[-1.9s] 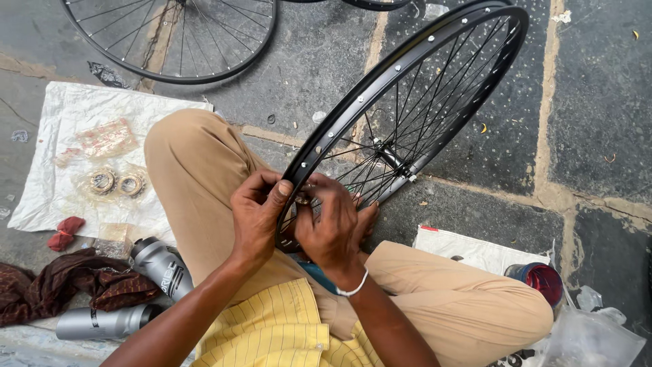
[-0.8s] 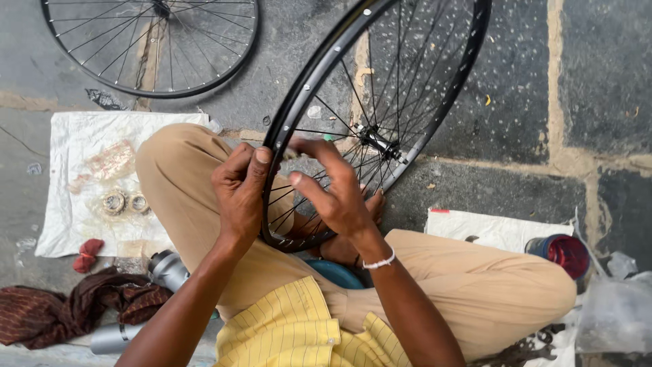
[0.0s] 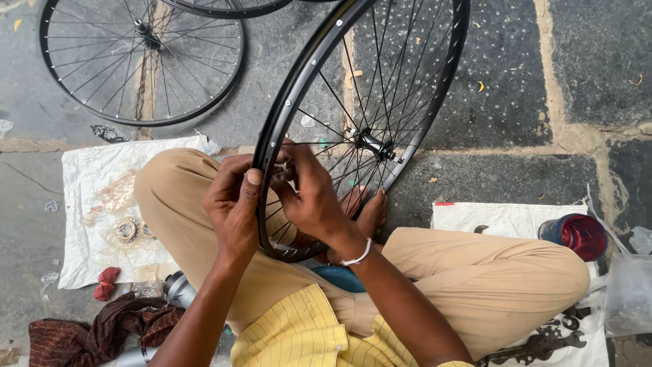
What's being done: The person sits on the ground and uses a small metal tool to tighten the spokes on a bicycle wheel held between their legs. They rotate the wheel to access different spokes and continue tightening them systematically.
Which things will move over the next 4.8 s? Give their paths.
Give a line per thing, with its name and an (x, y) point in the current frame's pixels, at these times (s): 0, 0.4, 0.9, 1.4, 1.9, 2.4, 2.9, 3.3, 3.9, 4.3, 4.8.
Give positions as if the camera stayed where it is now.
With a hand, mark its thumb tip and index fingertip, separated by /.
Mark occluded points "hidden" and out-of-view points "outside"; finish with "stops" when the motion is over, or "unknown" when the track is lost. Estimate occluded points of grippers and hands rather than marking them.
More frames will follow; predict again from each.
black spoked bicycle wheel: (367, 120) (366, 116) (358, 121) (361, 121) (349, 120) (353, 122) (352, 118) (363, 119) (354, 125) (329, 117) (327, 101)
small metal spoke wrench: (281, 171) (284, 176) (287, 185) (298, 183) (288, 174) (305, 166) (321, 159) (298, 186) hidden hidden hidden
left hand: (256, 177)/(261, 169) (256, 174)/(264, 168) (271, 176)/(280, 165) (267, 172)/(269, 163) (272, 177)/(289, 173) (274, 172)/(280, 168) (274, 158)/(266, 187) (275, 178)/(279, 182) (287, 181)/(291, 175) (275, 194)/(284, 181) (289, 173)/(293, 167)
right hand: (278, 180)/(280, 148) (279, 182)/(279, 163) (278, 183)/(288, 175) (283, 181)/(295, 174) (281, 187)/(294, 174) (293, 183)/(302, 171) (322, 178)/(331, 154) (307, 197)/(300, 180) (299, 188)/(304, 178) (302, 192)/(306, 177) (307, 186)/(317, 165)

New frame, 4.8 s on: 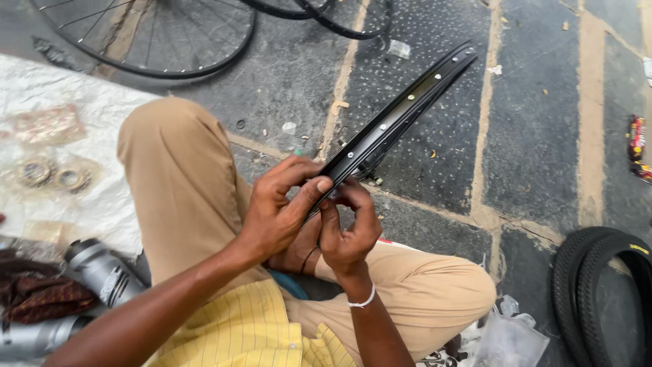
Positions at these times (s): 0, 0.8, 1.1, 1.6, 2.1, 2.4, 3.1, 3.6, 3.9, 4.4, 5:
black spoked bicycle wheel: (385, 135) (418, 149) (396, 152) (390, 138) (395, 148) (402, 149) (398, 131) (387, 131) (387, 128) (390, 139) (389, 139)
left hand: (324, 182)/(323, 176) (390, 207)/(374, 174) (349, 216)/(335, 174) (335, 206)/(312, 176) (346, 213)/(325, 163) (351, 224)/(351, 177) (367, 185)/(355, 148) (328, 212)/(309, 180) (326, 214)/(318, 183) (333, 219)/(314, 191) (336, 214)/(320, 178)
right hand: (323, 197)/(343, 182) (383, 207)/(386, 199) (349, 207)/(361, 179) (331, 201)/(333, 173) (322, 193)/(356, 187) (332, 204)/(365, 188) (329, 205)/(351, 191) (332, 219)/(332, 180) (330, 200)/(331, 194) (331, 205)/(334, 185) (318, 205)/(347, 190)

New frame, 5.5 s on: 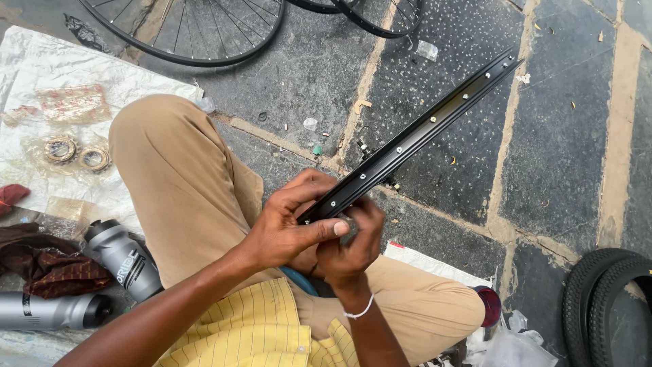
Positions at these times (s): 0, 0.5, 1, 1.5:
black spoked bicycle wheel: (402, 149) (400, 155) (419, 140) (413, 155)
left hand: (348, 237)/(351, 201) (345, 228)/(327, 192) (359, 209)/(350, 169) (344, 223)/(338, 181)
right hand: (324, 215)/(353, 209) (329, 207)/(355, 198) (358, 187)/(372, 172) (333, 198)/(351, 180)

